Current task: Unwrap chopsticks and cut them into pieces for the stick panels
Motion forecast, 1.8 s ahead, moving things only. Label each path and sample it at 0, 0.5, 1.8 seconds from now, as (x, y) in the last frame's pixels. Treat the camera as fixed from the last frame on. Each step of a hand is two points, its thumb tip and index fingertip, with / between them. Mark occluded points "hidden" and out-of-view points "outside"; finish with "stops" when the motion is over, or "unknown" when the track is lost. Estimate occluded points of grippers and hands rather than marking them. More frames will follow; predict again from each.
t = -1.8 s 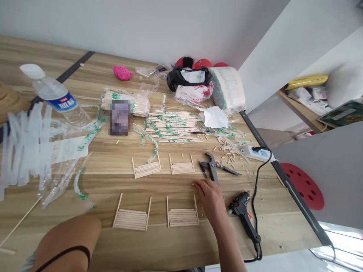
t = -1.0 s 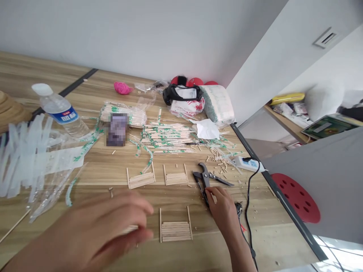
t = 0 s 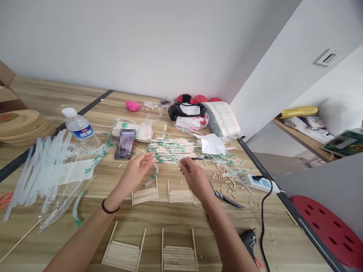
clear chopstick wrapper with green print: (167, 162) (145, 172) (207, 227)
wooden chopstick: hidden (145, 172) (210, 227)
wooden chopstick: hidden (145, 172) (210, 228)
left hand: (156, 159)/(156, 157) (135, 150)/(137, 152) (192, 225)/(188, 231)
right hand: (178, 166)/(177, 163) (169, 192)/(167, 203) (225, 219)/(219, 221)

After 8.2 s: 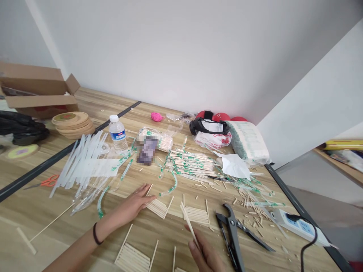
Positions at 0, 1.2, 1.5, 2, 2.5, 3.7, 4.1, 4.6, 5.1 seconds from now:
wooden chopstick: (190, 225) (163, 203) (163, 204) (164, 205) (164, 205) (172, 215) (170, 211) (195, 210) (174, 230)
wooden chopstick: (189, 223) hidden hidden hidden hidden (213, 194) (225, 207) stops
wooden stick panel: (157, 206) (156, 215) (157, 215) hidden hidden (157, 215) (156, 214) (158, 201) (166, 203)
left hand: (145, 203)/(158, 197) (153, 210)/(156, 191) (153, 211)/(157, 191) unknown
right hand: (188, 238)/(185, 224) (175, 213)/(166, 201) (173, 212)/(164, 202) (174, 211)/(165, 206) (175, 214)/(165, 208) (223, 205)/(218, 200) (184, 231)/(182, 229) (208, 238)/(207, 245) (213, 263)/(210, 261)

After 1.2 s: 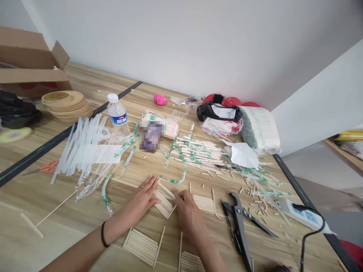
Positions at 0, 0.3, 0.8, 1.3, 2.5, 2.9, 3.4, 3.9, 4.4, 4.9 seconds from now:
black-handled cutting pliers: (240, 219) (240, 219) (240, 219) (240, 219) (240, 219) (240, 219) (240, 219) (240, 219) (240, 219) (250, 210)
wooden chopstick: (168, 191) (169, 192) (170, 193) (170, 193) (178, 203) (176, 200) (203, 200) (184, 222) (189, 225) (197, 227)
wooden chopstick: hidden hidden hidden hidden (223, 185) (237, 199) stops
wooden stick panel: (162, 202) (163, 203) hidden hidden (162, 203) (162, 202) (164, 189) stops
right hand: (181, 202)/(171, 189) (179, 201)/(170, 191) (181, 200)/(172, 194) (182, 203)/(172, 197) (232, 195)/(226, 190) (190, 219)/(189, 217) (217, 228)/(216, 235) (222, 251)/(219, 249) (236, 216)/(238, 214) (254, 225)/(262, 208)

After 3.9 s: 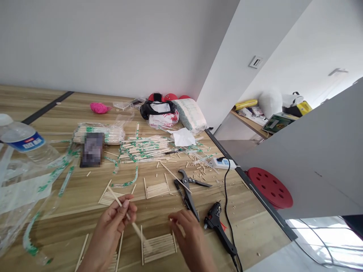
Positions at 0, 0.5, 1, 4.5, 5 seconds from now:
black-handled cutting pliers: (188, 187) (188, 187) (194, 179) hidden hidden
wooden chopstick: (129, 218) (137, 218) (143, 216) hidden hidden
left hand: (132, 203)/(134, 198) (140, 215)/(150, 215) (145, 213)/(151, 215) (141, 228)/(148, 236) (144, 227)/(151, 234)
right hand: (171, 222)/(168, 222) (184, 189)/(186, 187) (198, 188)/(201, 173) unknown

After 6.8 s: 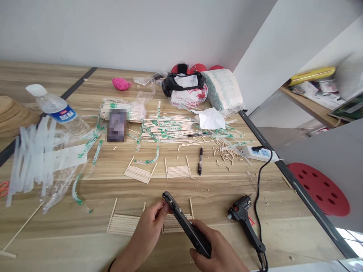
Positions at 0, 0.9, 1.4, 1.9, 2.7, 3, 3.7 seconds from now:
black-handled cutting pliers: (185, 223) (186, 223) (187, 222) (186, 219) (185, 215) stops
right hand: (198, 251)/(185, 232) (199, 253)/(190, 242) (200, 253)/(193, 243) (205, 254)/(192, 242) (203, 244)/(193, 239) (203, 243)/(191, 238) (202, 238)/(192, 236)

